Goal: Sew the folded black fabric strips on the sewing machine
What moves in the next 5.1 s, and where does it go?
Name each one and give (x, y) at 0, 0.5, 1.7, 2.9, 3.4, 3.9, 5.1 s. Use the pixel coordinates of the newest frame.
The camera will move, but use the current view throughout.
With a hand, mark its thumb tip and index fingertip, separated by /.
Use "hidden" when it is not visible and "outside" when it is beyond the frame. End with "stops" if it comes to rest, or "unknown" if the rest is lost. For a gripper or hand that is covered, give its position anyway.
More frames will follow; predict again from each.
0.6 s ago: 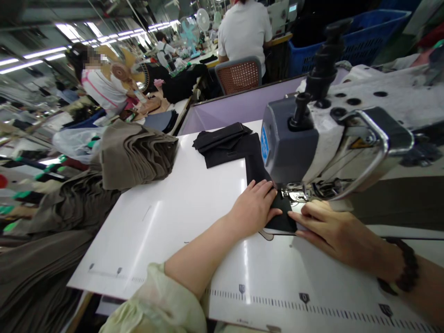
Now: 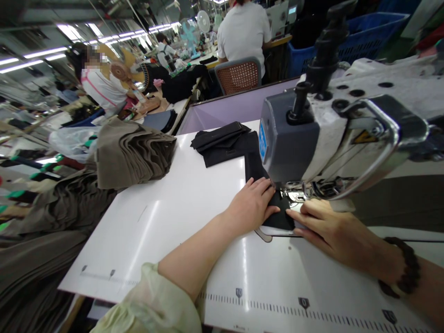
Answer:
folded black fabric strip: (268, 189) (269, 189) (264, 177) (256, 167) (240, 193) (248, 222) (247, 206)
left hand: (281, 209)/(276, 193) (281, 209)/(276, 192) (279, 204)/(279, 203) (276, 199)/(274, 196) (277, 208)/(275, 202) (281, 220)/(274, 213) (280, 229)/(284, 218)

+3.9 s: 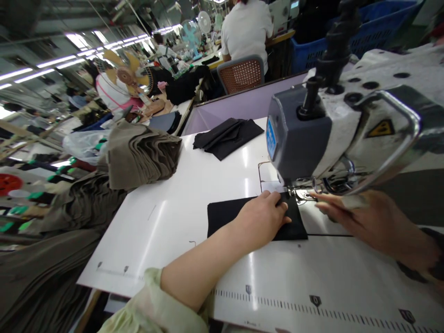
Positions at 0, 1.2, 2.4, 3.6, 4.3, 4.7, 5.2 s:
folded black fabric strip: (255, 219) (254, 203) (247, 183) (269, 211) (272, 187) stops
left hand: (289, 217)/(281, 210) (288, 226)/(292, 216) (279, 203)/(281, 193) (288, 238)/(283, 215) (293, 211)/(287, 193) stops
right hand: (323, 204)/(319, 202) (306, 231)/(299, 222) (302, 215)/(294, 203) (307, 250)/(295, 243) (304, 224)/(295, 214) (303, 223)/(294, 213) (303, 219)/(294, 210)

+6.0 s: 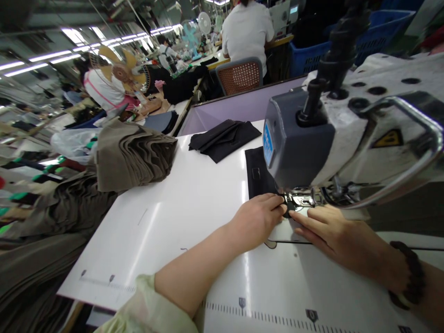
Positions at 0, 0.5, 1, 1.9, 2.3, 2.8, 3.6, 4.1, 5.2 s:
folded black fabric strip: (266, 181) (262, 172) (245, 209) (251, 224) (250, 209) (244, 192) (243, 179) (228, 154) (228, 154)
black fabric strip with olive reverse side: (402, 213) (402, 213) (402, 213) (402, 213) (402, 213) (402, 213) (402, 213) (431, 212) outside
left hand: (287, 218)/(286, 213) (283, 207)/(282, 202) (289, 222)/(278, 212) (294, 254)/(295, 244) (286, 236)/(290, 224) (282, 210)/(284, 206) (248, 192)/(251, 188) (247, 225)/(255, 211) outside
right hand: (299, 226)/(291, 215) (296, 223)/(288, 207) (299, 222)/(289, 207) (313, 247)/(307, 250) (311, 233)/(295, 225) (311, 219)/(290, 206) (342, 214)/(349, 217) (358, 214)/(358, 223) unknown

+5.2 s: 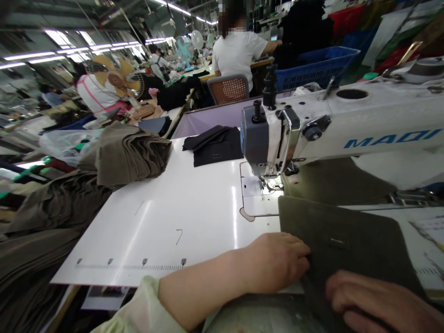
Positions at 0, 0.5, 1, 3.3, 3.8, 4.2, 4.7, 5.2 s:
black fabric strip with olive reverse side: (343, 252) (255, 226) (251, 211) (242, 211) (244, 214) (240, 214) (243, 214) (246, 215)
left hand: (307, 272)/(296, 273) (212, 243)/(220, 245) (216, 215)/(219, 221) (214, 220)/(217, 210) (214, 218)/(216, 212) (225, 217)/(231, 210) (250, 221)/(246, 207) (237, 226)/(222, 196)

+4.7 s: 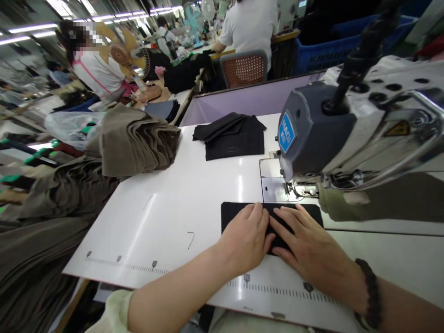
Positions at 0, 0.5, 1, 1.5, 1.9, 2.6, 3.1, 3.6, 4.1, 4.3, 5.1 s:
black fabric strip with olive reverse side: (271, 228) (274, 228) (273, 215) (278, 194) (275, 187) (276, 184) (275, 182) (271, 171) (267, 163) stops
left hand: (276, 233)/(269, 214) (258, 235)/(239, 198) (280, 222)/(266, 199) (294, 218)/(287, 197) (291, 209)/(287, 189) (289, 205)/(284, 190) (291, 212)/(287, 205) (289, 204)/(285, 203) (285, 195)/(284, 191) (285, 196)/(285, 190) (284, 199)/(284, 192)
right hand: (273, 243)/(267, 219) (273, 244)/(265, 218) (296, 241)/(290, 220) (311, 228)/(299, 218) (310, 218)/(296, 208) (305, 217)/(294, 203) (307, 221)/(296, 211) (305, 214)/(294, 201) (301, 211)/(292, 198) stops

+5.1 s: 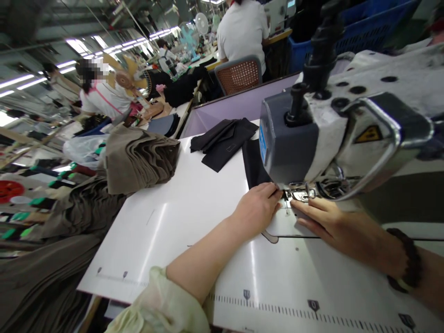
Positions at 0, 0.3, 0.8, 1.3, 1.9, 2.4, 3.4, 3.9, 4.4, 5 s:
black fabric strip with olive reverse side: (260, 169) (254, 218) (253, 217) (248, 197) (244, 188) (239, 169) (272, 194) (271, 190) (272, 188) (266, 177)
left hand: (283, 207)/(282, 199) (293, 250)/(290, 240) (292, 246)/(295, 235) (284, 221)/(288, 211) (281, 204)/(283, 198) (218, 193)/(231, 166) (290, 222)/(285, 204) (289, 218)/(285, 201) (288, 218)/(285, 205) (288, 213)/(287, 209)
right hand: (302, 218)/(293, 205) (310, 238)/(301, 229) (308, 245)/(307, 242) (301, 225)/(293, 212) (301, 223)/(293, 208) (302, 221)/(294, 207) (305, 231)/(297, 224) (303, 229)/(295, 221) (303, 228)/(295, 219) (302, 219)/(292, 207)

